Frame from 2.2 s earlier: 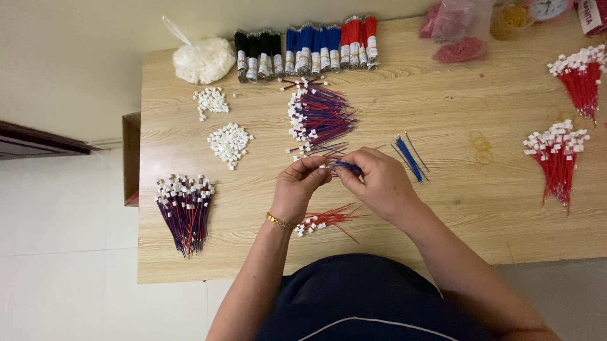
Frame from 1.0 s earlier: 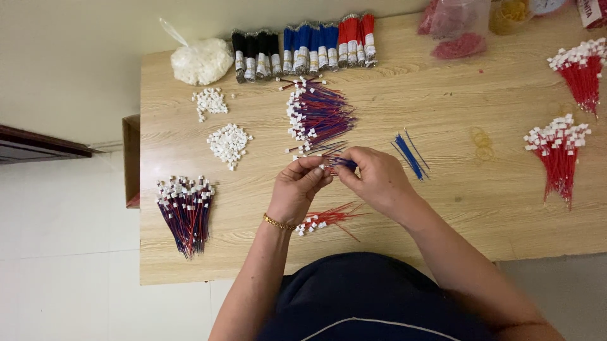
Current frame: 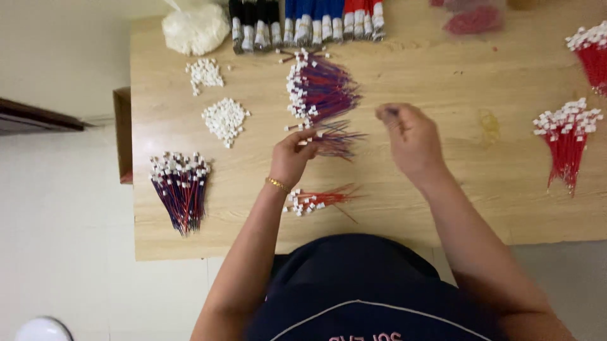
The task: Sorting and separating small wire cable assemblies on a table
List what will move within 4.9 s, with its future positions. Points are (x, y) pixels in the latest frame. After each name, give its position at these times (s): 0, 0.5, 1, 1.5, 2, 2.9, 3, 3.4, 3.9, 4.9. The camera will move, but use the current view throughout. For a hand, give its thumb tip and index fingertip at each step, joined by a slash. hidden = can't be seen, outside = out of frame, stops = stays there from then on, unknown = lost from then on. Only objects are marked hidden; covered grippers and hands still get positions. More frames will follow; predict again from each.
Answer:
small bunch of blue wires: (392, 112) (357, 143) (351, 150) (348, 149) (353, 144) (349, 143) (349, 144) (345, 145) (363, 114) (344, 150)
red wire with white connector: hidden (306, 196) (330, 163) (329, 153) (328, 148) (328, 148) (328, 148) (330, 148) (318, 141) hidden
left hand: (315, 148)/(314, 134) (299, 195)/(297, 191) (320, 159)/(323, 152) (325, 152)/(325, 148) (317, 147)/(322, 139) (319, 147)/(324, 139) (318, 147)/(323, 139) (322, 149)/(326, 142) (307, 147)/(308, 131) (324, 154)/(322, 146)
right hand: (383, 111)/(378, 114) (350, 143)/(351, 143) (338, 154)/(337, 150) (335, 155)/(336, 149) (339, 151)/(341, 145) (337, 152)/(341, 149) (337, 150)/(342, 147) (335, 149)/(340, 147) (357, 114)/(352, 115) (337, 154)/(336, 151)

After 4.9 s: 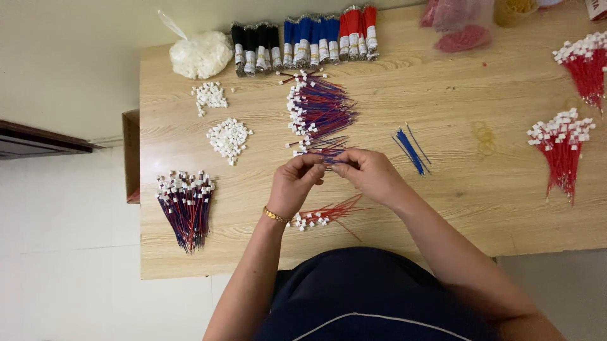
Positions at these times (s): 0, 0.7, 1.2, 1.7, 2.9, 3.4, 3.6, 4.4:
small bunch of blue wires: (343, 163) (350, 159) (349, 157) (348, 156) (343, 154) (342, 148) (355, 140) (352, 159)
left hand: (324, 168)/(322, 160) (326, 157)/(326, 156) (327, 160)/(329, 155) (320, 160)/(322, 148) (321, 159)/(323, 154) (321, 160)/(322, 154) (314, 173)/(316, 160) (324, 192)/(327, 185)
right hand: (336, 167)/(335, 165) (336, 163)/(337, 160) (337, 165)/(339, 160) (338, 158)/(340, 154) (333, 156)/(340, 156) (337, 153)/(339, 153) (350, 142)/(350, 143) (339, 166)/(340, 161)

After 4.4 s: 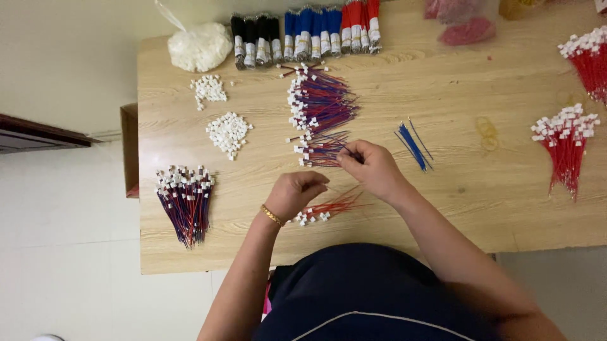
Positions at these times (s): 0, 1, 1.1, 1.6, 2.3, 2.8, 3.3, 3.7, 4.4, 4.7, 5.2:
small bunch of blue wires: (353, 154) (349, 155) (349, 155) (347, 155) (353, 138) (355, 159) (356, 160) (349, 159) stops
red wire with white connector: (334, 189) (326, 157) (326, 157) (328, 156) (323, 165) (329, 169) hidden hidden hidden hidden hidden
red wire with white connector: hidden hidden hidden hidden hidden (334, 202) (331, 180) (324, 160) stops
left hand: (324, 188)/(327, 181) (317, 158)/(320, 149) (317, 158)/(321, 150) (319, 158)/(323, 149) (319, 169)/(317, 151) (324, 221)/(323, 212) (317, 192)/(321, 185) (313, 160)/(317, 151) stops
right hand: (340, 161)/(341, 157) (336, 158)/(341, 157) (337, 158)/(341, 156) (336, 158)/(340, 156) (349, 142)/(349, 140) (345, 158)/(345, 158) (341, 158)/(342, 157) (335, 159)/(337, 156) (335, 162)/(339, 161) (337, 160)/(341, 160) (332, 162)/(337, 162)

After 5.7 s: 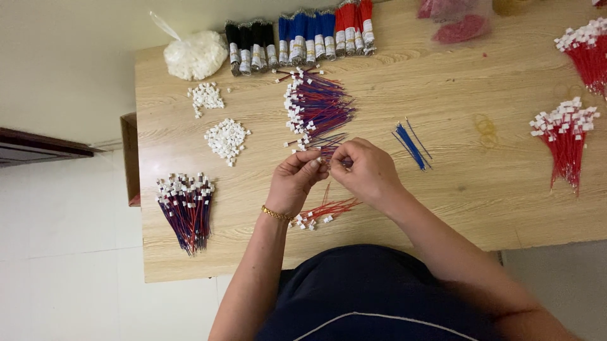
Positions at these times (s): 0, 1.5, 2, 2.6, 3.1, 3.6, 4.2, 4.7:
bunch of blue wires: (411, 146) (409, 138) (417, 134) (349, 171) (334, 175) (321, 172) (308, 129) (319, 146)
small pile of red and blue wire assemblies: (321, 146) (321, 146) (321, 146) (321, 146) (321, 146) (318, 148) (303, 117) (309, 122)
red wire with white connector: hidden hidden (317, 212) (313, 207) (322, 190) (310, 197) (305, 166) (313, 160)
left hand: (316, 162)/(319, 154) (304, 195)/(302, 182) (314, 219)/(310, 211) (312, 221)/(309, 216) (316, 199)/(313, 192) (302, 192)/(302, 186) (299, 164)/(300, 160) (306, 157)/(308, 153)
right hand: (333, 162)/(337, 161) (408, 142)/(414, 141) (416, 138)/(409, 139) (348, 177)/(346, 183) (332, 178)/(330, 173) (324, 182)/(324, 180) (314, 138)/(312, 136) (311, 157)/(315, 155)

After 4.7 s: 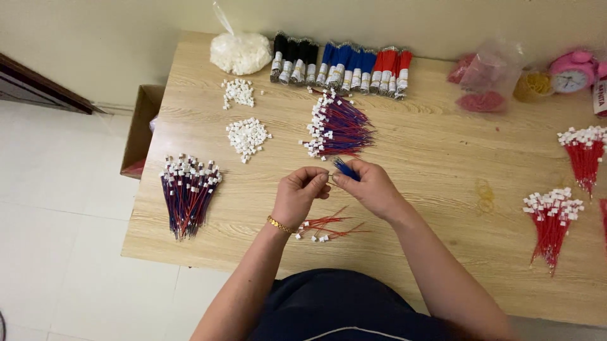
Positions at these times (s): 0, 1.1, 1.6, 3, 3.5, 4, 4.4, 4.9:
bunch of blue wires: (347, 170) (350, 172) (350, 172) (354, 173) (349, 177) (350, 188) (356, 182) (353, 182)
red wire with white connector: (331, 180) (331, 174) (332, 175) (344, 168) stops
red wire with white connector: hidden hidden hidden (314, 220) (324, 198) (333, 189) (335, 185) (333, 184)
left hand: (325, 176)/(326, 173) (318, 173)/(322, 163) (319, 174)/(324, 165) (316, 236)/(309, 229) (320, 199)/(321, 193) (331, 189)/(329, 187) (326, 185)/(329, 178) (324, 180)/(330, 177)
right hand: (332, 177)/(336, 177) (340, 177)/(341, 177) (341, 178)/(346, 183) (355, 177)/(352, 177) (349, 183)/(347, 183) (342, 193)/(342, 193) (346, 187)/(348, 185) (345, 186)/(347, 182)

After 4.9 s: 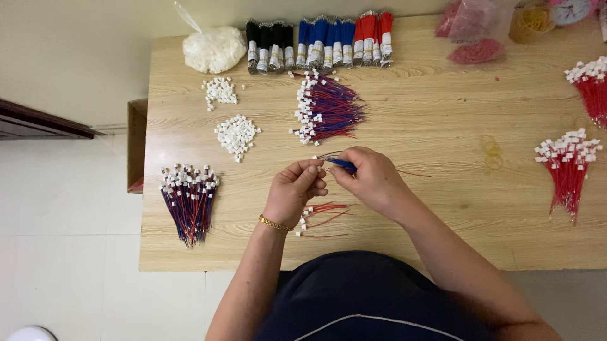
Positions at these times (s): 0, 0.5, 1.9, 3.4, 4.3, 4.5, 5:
red wire with white connector: (325, 170) (325, 171) (329, 164) (333, 152) stops
red wire with white connector: hidden hidden hidden (351, 188) (335, 165) stops
left hand: (316, 167)/(322, 162) (316, 167)/(324, 167) (323, 163)/(326, 164) (335, 165)/(335, 159) (324, 160)/(328, 156) stops
right hand: (335, 170)/(338, 166) (332, 172)/(336, 167) (332, 166)/(335, 161) (350, 163)/(347, 168) (339, 163)/(342, 162) stops

